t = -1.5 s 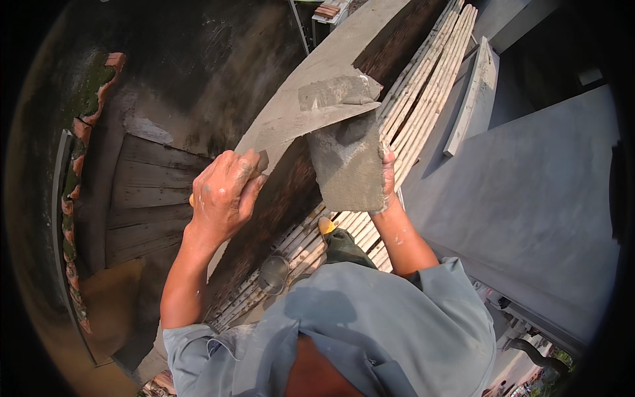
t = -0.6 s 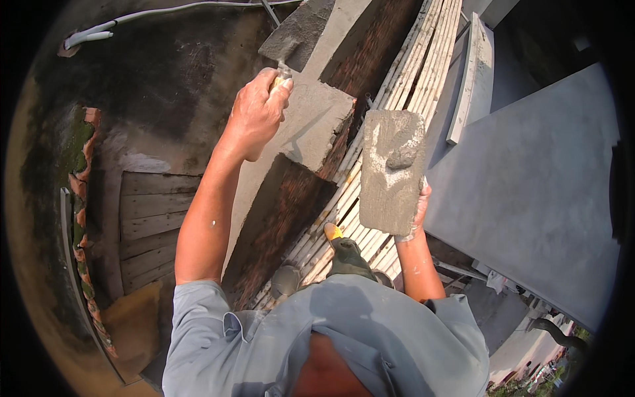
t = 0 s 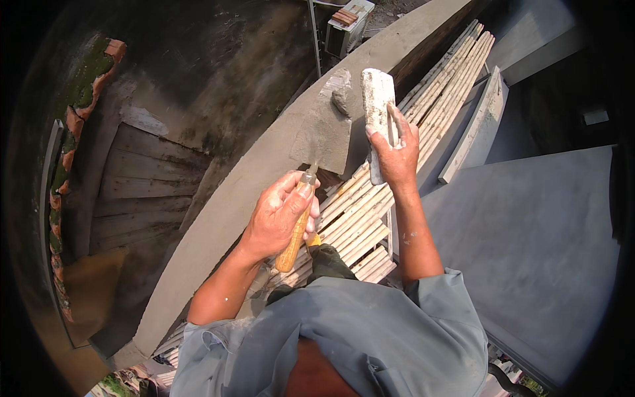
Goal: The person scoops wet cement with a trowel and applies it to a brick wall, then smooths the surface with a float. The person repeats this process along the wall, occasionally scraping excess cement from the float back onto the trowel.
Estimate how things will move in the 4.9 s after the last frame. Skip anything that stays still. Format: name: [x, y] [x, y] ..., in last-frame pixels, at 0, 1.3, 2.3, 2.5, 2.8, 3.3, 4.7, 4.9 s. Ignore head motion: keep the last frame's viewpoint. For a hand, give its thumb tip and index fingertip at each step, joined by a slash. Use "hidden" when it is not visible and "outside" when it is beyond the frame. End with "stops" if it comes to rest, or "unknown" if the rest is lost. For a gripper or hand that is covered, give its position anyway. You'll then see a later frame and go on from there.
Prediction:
pointed steel trowel with wooden handle: [316, 157] [163, 210] [159, 223] [155, 225] [155, 228] [155, 233] hidden [153, 230]
white rectangular plastering float: [380, 124] [402, 53] [356, 75] [309, 112] [334, 85] [309, 124] [388, 106] [379, 144]
left hand: [306, 186]/[316, 190] [164, 239]/[172, 234] [163, 247]/[169, 240] [159, 247]/[165, 240] [159, 248]/[166, 242] [158, 254]/[164, 248] unknown
right hand: [366, 134]/[389, 110] [390, 54]/[401, 42] [345, 81]/[348, 61] [319, 131]/[310, 107] [331, 94]/[333, 74] [315, 141]/[307, 116] [384, 102]/[396, 94] [388, 141]/[388, 133]

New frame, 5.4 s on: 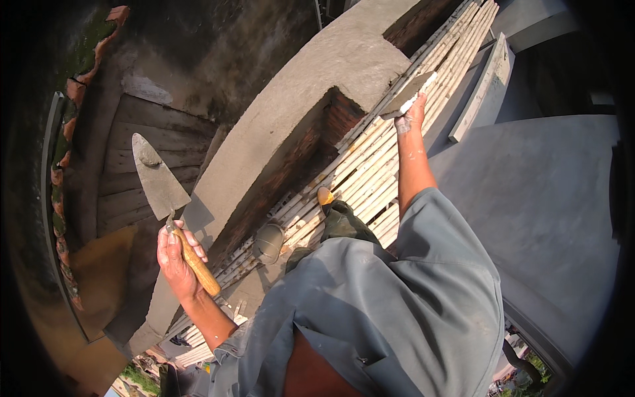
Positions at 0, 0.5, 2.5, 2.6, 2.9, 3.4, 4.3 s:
pointed steel trowel with wooden handle: [167, 201] [360, 94] [289, 45] [279, 48] [186, 114] [155, 275] [291, 314]
white rectangular plastering float: [409, 95] [406, 110] [411, 88] [414, 86] [421, 54] [221, 103] [255, 284]
left hand: [170, 232]/[179, 222] [360, 135]/[360, 125] [279, 49]/[265, 61] [267, 53]/[255, 65] [172, 145]/[176, 150] [161, 298]/[167, 294] [293, 313]/[300, 312]
right hand: [421, 90]/[413, 86] [418, 114]/[407, 103] [419, 81]/[412, 75] [423, 80]/[416, 72] [409, 59]/[425, 42] [223, 119]/[216, 84] [259, 287]/[250, 281]

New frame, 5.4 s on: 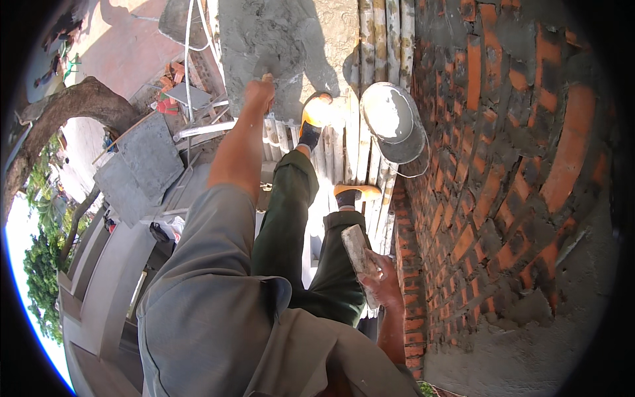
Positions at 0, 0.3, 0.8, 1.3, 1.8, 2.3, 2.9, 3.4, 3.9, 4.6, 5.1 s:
pointed steel trowel with wooden handle: [270, 67] [268, 67] [202, 10] hidden outside outside [438, 395] outside outside outside outside
white rectangular plastering float: [362, 264] [362, 267] [406, 304] outside outside outside outside [324, 379] [327, 378] [334, 386] [344, 391]
left hand: [270, 75]/[271, 93] [267, 77]/[272, 92] [186, 64]/[206, 72] unknown
right hand: [359, 278]/[368, 253] [359, 280]/[367, 254] [417, 330]/[412, 282] outside/[483, 392] outside outside outside [310, 383]/[322, 381] [313, 382]/[328, 378] [325, 387]/[338, 385] [339, 389]/[352, 388]

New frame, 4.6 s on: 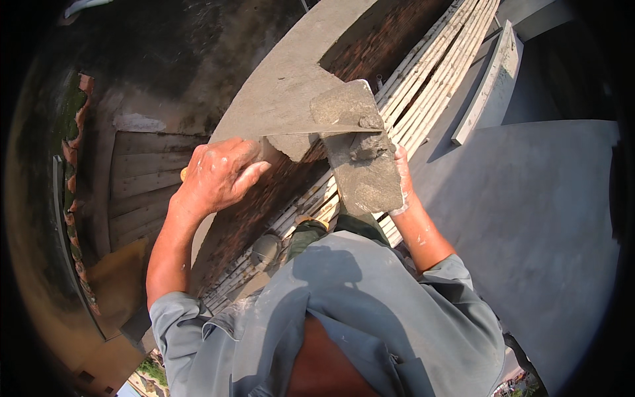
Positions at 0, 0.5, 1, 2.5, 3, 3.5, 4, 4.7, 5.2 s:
pointed steel trowel with wooden handle: [288, 142] [272, 90] [280, 101] [243, 111] [361, 130] [283, 153] [236, 171] [200, 204] [184, 222]
white rectangular plastering float: [358, 148] [304, 171] [399, 152] [407, 132] [399, 122] [366, 98] [360, 97] [260, 122] [240, 118]
left hand: [260, 167]/[246, 158] [245, 104]/[234, 94] [256, 117]/[238, 130] [230, 117]/[214, 131] [355, 157]/[341, 164] [268, 174]/[279, 191] [225, 193]/[239, 204] [192, 226]/[207, 231] [181, 242]/[194, 245]
right hand: [394, 139]/[358, 134] [332, 156]/[304, 152] [436, 155]/[402, 137] [446, 141]/[411, 120] [416, 126]/[408, 112] [378, 93]/[366, 86] [359, 90]/[355, 85] [271, 144]/[252, 120] [253, 134]/[235, 114]

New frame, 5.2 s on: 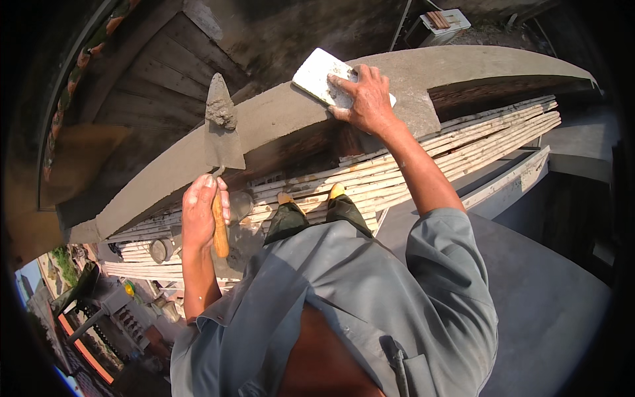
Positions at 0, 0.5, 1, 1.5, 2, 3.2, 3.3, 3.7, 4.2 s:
pointed steel trowel with wooden handle: [224, 154] [196, 172] [189, 178] [180, 183] [223, 138] [315, 110] [313, 96] [326, 116] [344, 146]
white rectangular plastering float: [340, 86] [270, 100] [392, 72] [373, 79] [401, 90] [419, 186] [434, 186] [456, 178] [462, 178]
left hand: [210, 176]/[222, 186] [187, 193]/[200, 201] [182, 201]/[194, 206] [173, 206]/[185, 210] [214, 179]/[230, 172] [295, 135]/[284, 125] [299, 127]/[283, 122] [314, 118]/[295, 125] [331, 150]/[311, 154]
right hand: [341, 109]/[338, 79] [271, 124]/[263, 96] [371, 81]/[381, 58] [362, 91]/[369, 65] [427, 95]/[405, 75] [446, 198]/[426, 177] [459, 200]/[442, 180] [478, 200]/[464, 176] [483, 199]/[469, 176]

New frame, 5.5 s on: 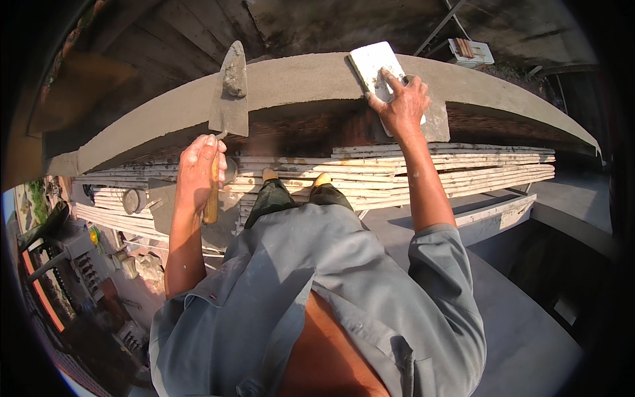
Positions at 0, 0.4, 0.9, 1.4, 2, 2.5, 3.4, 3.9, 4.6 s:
pointed steel trowel with wooden handle: [228, 121] [187, 134] [161, 140] [123, 156] [114, 165] [119, 168] [113, 178] [114, 188] [120, 218]
white rectangular plastering float: [385, 86] [411, 82] [403, 77] [200, 95] [258, 77] [335, 68] [204, 106] [216, 47] [176, 85]
left hand: [213, 136]/[224, 150] [173, 153]/[185, 162] [149, 157]/[160, 165] [116, 172]/[126, 176] [109, 179]/[118, 182] [113, 184]/[123, 186] [112, 195]/[121, 197] [111, 203]/[121, 205] [119, 233]/[129, 233]
right hand: [371, 102]/[384, 76] [389, 93]/[405, 72] [385, 86]/[402, 66] [202, 119]/[199, 90] [253, 100]/[252, 71] [327, 87]/[332, 59] [210, 131]/[193, 109] [210, 40]/[212, 44] [167, 79]/[174, 86]

